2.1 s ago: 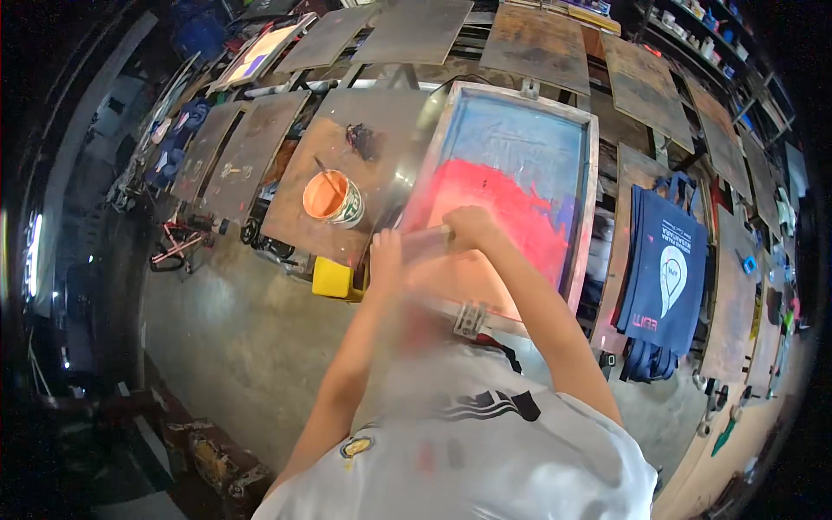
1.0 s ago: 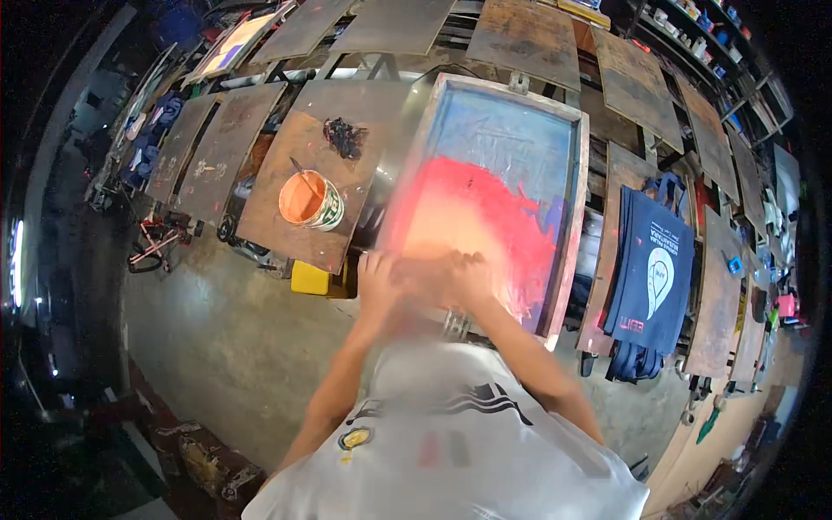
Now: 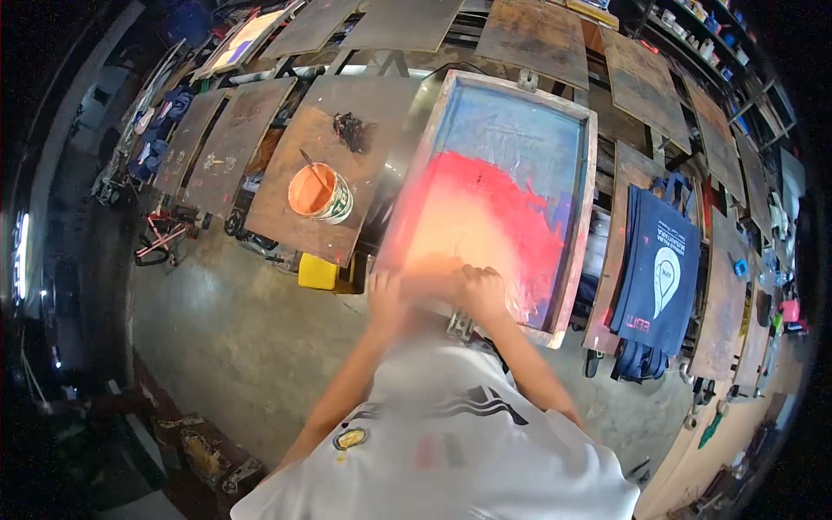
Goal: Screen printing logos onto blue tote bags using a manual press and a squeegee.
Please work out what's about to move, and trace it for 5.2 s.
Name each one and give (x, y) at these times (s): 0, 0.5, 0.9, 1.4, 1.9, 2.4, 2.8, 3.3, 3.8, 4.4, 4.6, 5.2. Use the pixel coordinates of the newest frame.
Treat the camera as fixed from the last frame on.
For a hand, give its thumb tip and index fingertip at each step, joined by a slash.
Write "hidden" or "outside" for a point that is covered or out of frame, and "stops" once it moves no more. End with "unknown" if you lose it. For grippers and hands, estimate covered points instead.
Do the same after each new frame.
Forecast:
wooden squeegee: (429, 286) (472, 224) (427, 225) (421, 229) (415, 233) stops
left hand: (408, 291)/(403, 274) (388, 237)/(385, 226) (388, 255)/(387, 267) (386, 269)/(391, 266) (393, 261)/(392, 266) (385, 257)/(394, 261) (373, 259)/(379, 260) (369, 252)/(374, 257) (367, 257)/(372, 261) (369, 257)/(377, 256) (368, 257)/(377, 254) (368, 260)/(380, 261)
right hand: (452, 292)/(461, 281) (477, 254)/(494, 246) (426, 249)/(447, 238) (394, 257)/(414, 238) (438, 274)/(449, 270) (560, 300)/(584, 292) (549, 305)/(580, 283) (553, 305)/(583, 281) (554, 309)/(582, 283) (557, 308)/(586, 283) stops

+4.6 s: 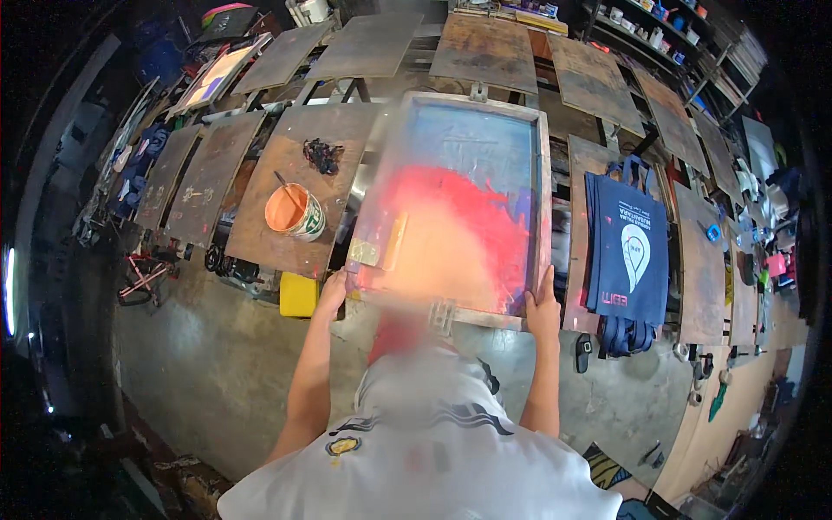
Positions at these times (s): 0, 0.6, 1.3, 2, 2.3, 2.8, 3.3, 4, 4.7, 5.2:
wooden screen printing frame: (455, 204) (458, 205) (464, 196) (471, 200) (471, 170) (416, 134) (230, 287) (191, 408) (148, 339) (138, 311)
left hand: (343, 270)/(352, 269) (344, 273)/(355, 274) (340, 274)/(353, 286) (340, 263)/(348, 275) (337, 254)/(349, 265) (288, 285)/(302, 286) (240, 411)/(248, 410) (253, 485)/(260, 486) (190, 430)/(196, 429) (159, 394)/(168, 394)
right hand: (530, 296)/(555, 266) (532, 298)/(559, 270) (529, 303)/(532, 303) (528, 300)/(535, 299) (543, 293)/(548, 289) (538, 287)/(544, 275) (377, 364)/(385, 343) (257, 412)/(262, 400) (211, 343)/(216, 336) (192, 322)/(196, 320)

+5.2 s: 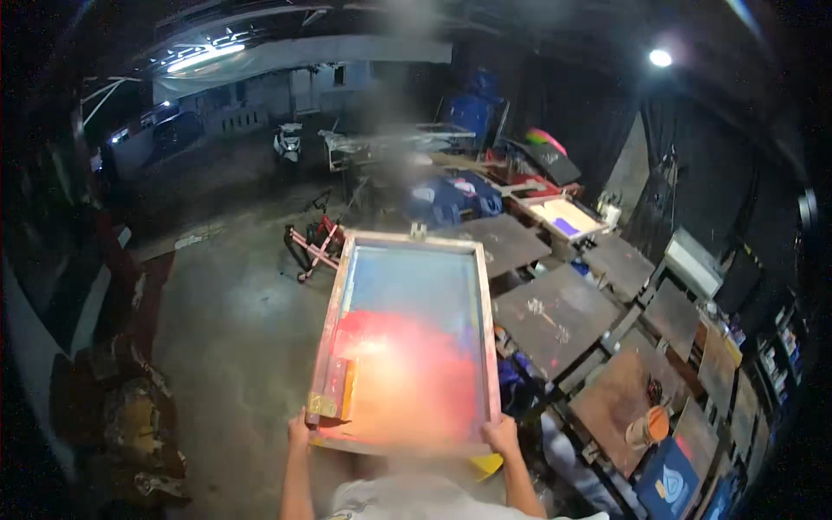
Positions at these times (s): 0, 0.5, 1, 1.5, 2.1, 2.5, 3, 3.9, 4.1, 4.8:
wooden screen printing frame: (410, 335) (411, 308) (473, 287) (507, 271) (517, 276) (525, 284) (522, 286) (517, 281) stops
left hand: (304, 408)/(312, 418) (303, 344)/(311, 358) (370, 289)/(376, 301) (419, 255)/(420, 267) (443, 254)/(443, 266) (453, 254)/(452, 266) (447, 247)/(449, 262) (433, 270)/(435, 276) (418, 283)/(418, 290) (467, 314)/(462, 321)
right hand: (485, 426)/(486, 426) (458, 398)/(460, 399) (492, 371)/(494, 375) (502, 343)/(504, 348) (514, 334)/(514, 346) (523, 335)/(523, 346) (506, 332)/(516, 346) (509, 331)/(516, 345) (511, 337)/(516, 349) (481, 368)/(479, 372)

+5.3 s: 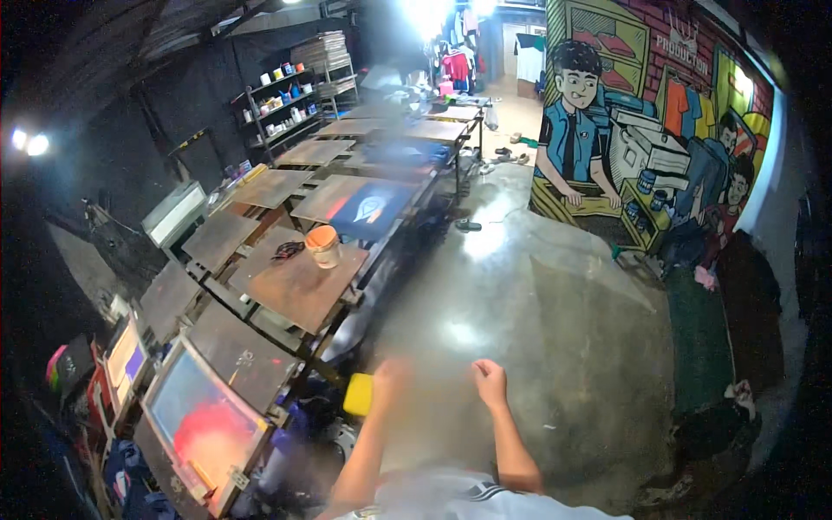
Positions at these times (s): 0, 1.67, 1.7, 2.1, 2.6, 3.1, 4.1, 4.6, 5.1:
blue printed tote bag: (370, 209) (370, 209) (370, 209) (370, 209) (372, 200) (364, 195) (376, 199) (382, 191) (393, 177)
left hand: (398, 366)/(402, 367) (373, 253)/(378, 262) (373, 253)/(378, 261) (367, 249)/(368, 252) (387, 209)/(384, 209) (388, 192)/(385, 192) (386, 183)/(379, 183) (404, 196)/(384, 191) (381, 168)/(377, 172)
right hand: (470, 366)/(469, 366) (437, 218)/(435, 219) (436, 216)/(435, 217) (419, 194)/(418, 196) (383, 191)/(382, 192) (369, 188)/(367, 186) (381, 175)/(382, 177) (389, 155)/(390, 157) (391, 125)/(386, 130)

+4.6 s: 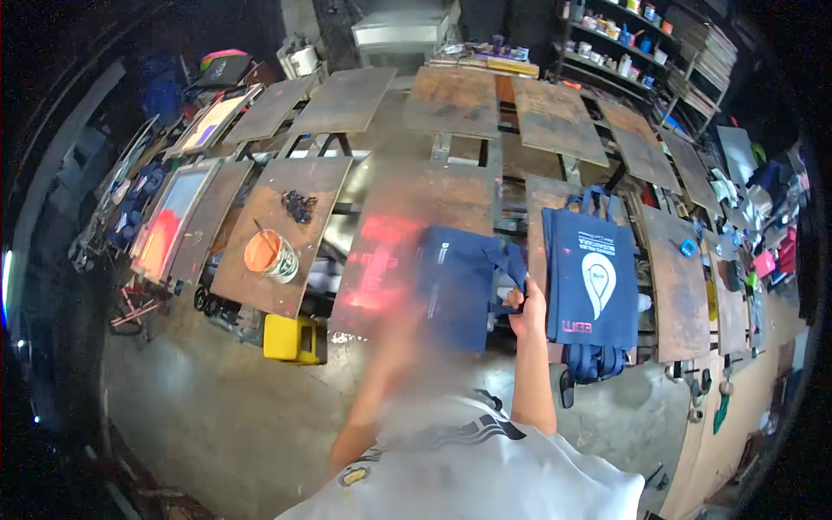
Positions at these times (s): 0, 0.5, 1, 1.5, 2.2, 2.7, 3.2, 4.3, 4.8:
blue printed tote bag: (455, 289) (475, 303) (447, 301) (368, 378) (323, 499) (284, 471) (234, 429) (166, 389) (154, 367)
left hand: (427, 344)/(421, 303) (447, 282)/(453, 275) (395, 292)/(410, 278) (286, 418)/(305, 402) outside (243, 514)/(238, 505) (187, 459)/(188, 453) (138, 415)/(143, 417) (124, 382)/(125, 383)
right hand: (528, 273)/(521, 278) (597, 246)/(578, 241) (507, 262)/(501, 258) (411, 339)/(404, 333) (329, 481)/(324, 472) (275, 449)/(271, 443) (233, 398)/(228, 390) (142, 364)/(139, 360) (133, 339)/(131, 335)

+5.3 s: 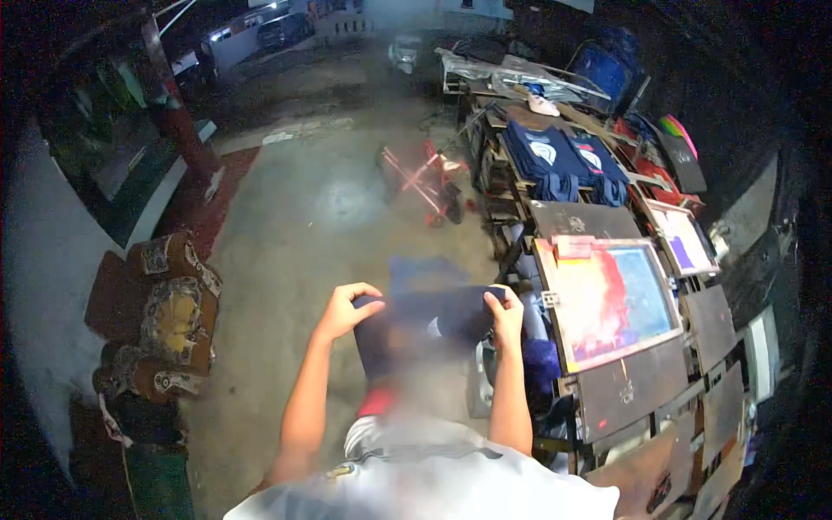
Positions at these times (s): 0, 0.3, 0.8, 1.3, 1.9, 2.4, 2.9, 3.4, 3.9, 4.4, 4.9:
blue printed tote bag: (426, 328) (416, 277) (414, 218) (441, 166) (470, 146) (511, 123) (538, 132) (572, 108) (546, 147) stops
left hand: (382, 305)/(379, 299) (361, 257)/(367, 249) (380, 198)/(382, 194) (428, 153)/(429, 152) (465, 139)/(470, 138) (483, 111)/(490, 114) (527, 108)/(534, 109) (540, 94)/(545, 94) (513, 129)/(517, 130) stops
right hand: (487, 296)/(489, 288) (486, 251)/(484, 247) (475, 220)/(476, 217) (486, 159)/(498, 149) (496, 131)/(496, 129) (556, 136)/(557, 136) (591, 142)/(594, 142) (597, 119)/(601, 118) (537, 164)/(540, 163) (534, 170)/(537, 169) (531, 169)/(533, 167)

